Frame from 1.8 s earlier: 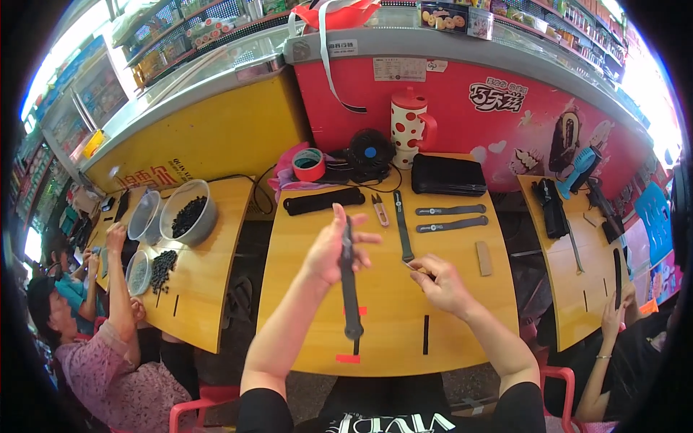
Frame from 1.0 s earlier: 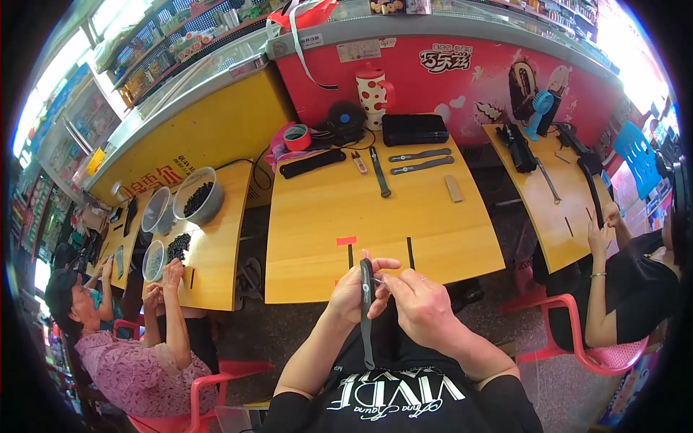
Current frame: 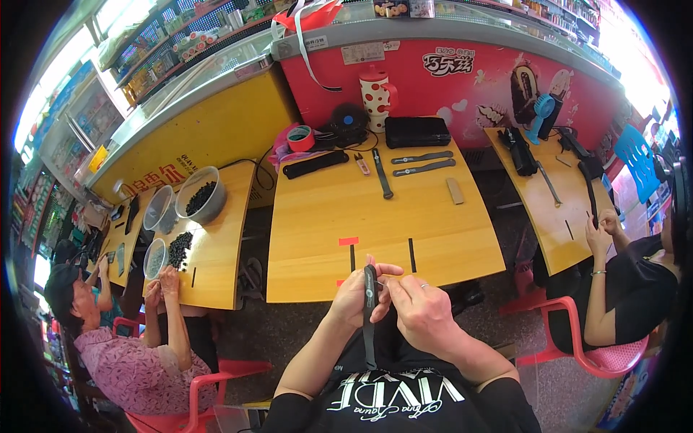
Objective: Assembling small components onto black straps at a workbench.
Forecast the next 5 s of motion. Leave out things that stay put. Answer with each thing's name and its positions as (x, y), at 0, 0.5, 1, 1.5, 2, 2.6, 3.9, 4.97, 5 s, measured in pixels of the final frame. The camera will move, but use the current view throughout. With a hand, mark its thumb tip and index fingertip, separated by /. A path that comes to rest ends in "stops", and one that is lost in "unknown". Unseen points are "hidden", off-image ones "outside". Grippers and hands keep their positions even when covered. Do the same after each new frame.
stack of dark gray straps: (369, 311) (371, 303) (372, 299) (378, 278) (388, 289) (396, 308) (382, 290) (376, 318) (376, 318)
thin metal pry tool: (383, 284) (384, 287) (386, 278) (390, 281) hidden hidden (403, 289) (394, 329) (393, 329)
left hand: (360, 254)/(399, 268) (370, 259)/(393, 280) (357, 260)/(383, 272) (380, 283)/(388, 287) (383, 294)/(389, 299) (389, 320)/(394, 316) (381, 298)/(386, 298) (382, 296)/(393, 298) (382, 296)/(393, 299)
right hand: (398, 304)/(392, 284) (396, 311)/(393, 287) (394, 297)/(393, 281) (401, 291)/(395, 275) (385, 304)/(378, 282) (390, 322)/(385, 307) (398, 296)/(402, 275) (394, 304)/(393, 295) (393, 305)/(391, 295)

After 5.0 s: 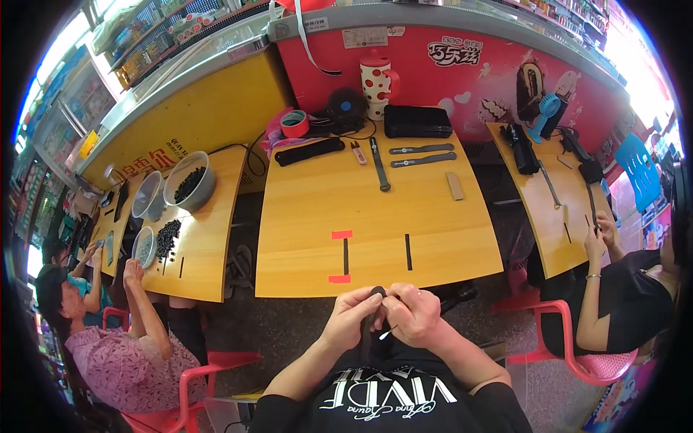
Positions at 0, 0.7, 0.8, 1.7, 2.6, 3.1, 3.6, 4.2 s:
stack of dark gray straps: (369, 319) (382, 292) (378, 264) (314, 194) (312, 208) (311, 216) (334, 252) (365, 296)
dark gray strap: hidden hidden (382, 302) (406, 256) (361, 154) (367, 165) stops
thin metal pry tool: (388, 331) (415, 292) (415, 308) (479, 283) (384, 155) (362, 130) (374, 216) (386, 260)
left hand: (377, 296)/(388, 299) (385, 239)/(397, 251) (372, 213)/(383, 227) (367, 166)/(360, 163) (365, 189)/(366, 177) (364, 198)/(361, 191) (317, 185)/(363, 207) (347, 232)/(395, 245)
right hand: (387, 306)/(387, 297) (398, 290)/(397, 286) (395, 302)/(398, 301) (452, 258)/(462, 255) (361, 120)/(360, 122) (362, 137)/(364, 132) (382, 223)/(371, 217) (401, 279)/(394, 256)

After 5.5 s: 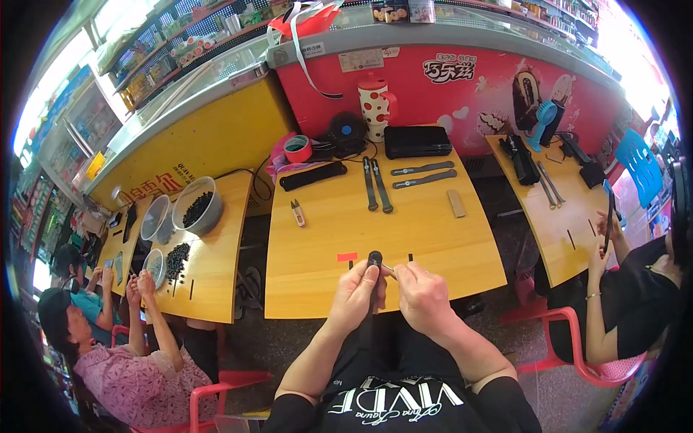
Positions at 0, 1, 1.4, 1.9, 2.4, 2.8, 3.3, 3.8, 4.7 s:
stack of dark gray straps: (372, 292) (402, 313) (384, 292) (387, 295) (388, 291) (377, 322) (379, 323) (378, 326) (254, 231)
thin metal pry tool: (389, 268) (463, 253) (405, 290) (397, 309) (398, 294) (387, 304) (393, 305) (391, 312) (457, 339)
left hand: (370, 261)/(389, 267) (400, 315)/(401, 320) (384, 295)/(393, 306) (389, 298)/(397, 305) (386, 295)/(397, 303) (381, 287)/(397, 292) (384, 285)/(398, 286) (392, 295)/(406, 304) (220, 191)/(234, 190)
right hand: (403, 287)/(398, 272) (432, 263)/(443, 234) (396, 305)/(399, 284) (400, 308)/(397, 289) (398, 294)/(400, 290) (395, 305)/(396, 301) (398, 303)/(402, 293) (404, 311)/(407, 305) (423, 346)/(433, 344)

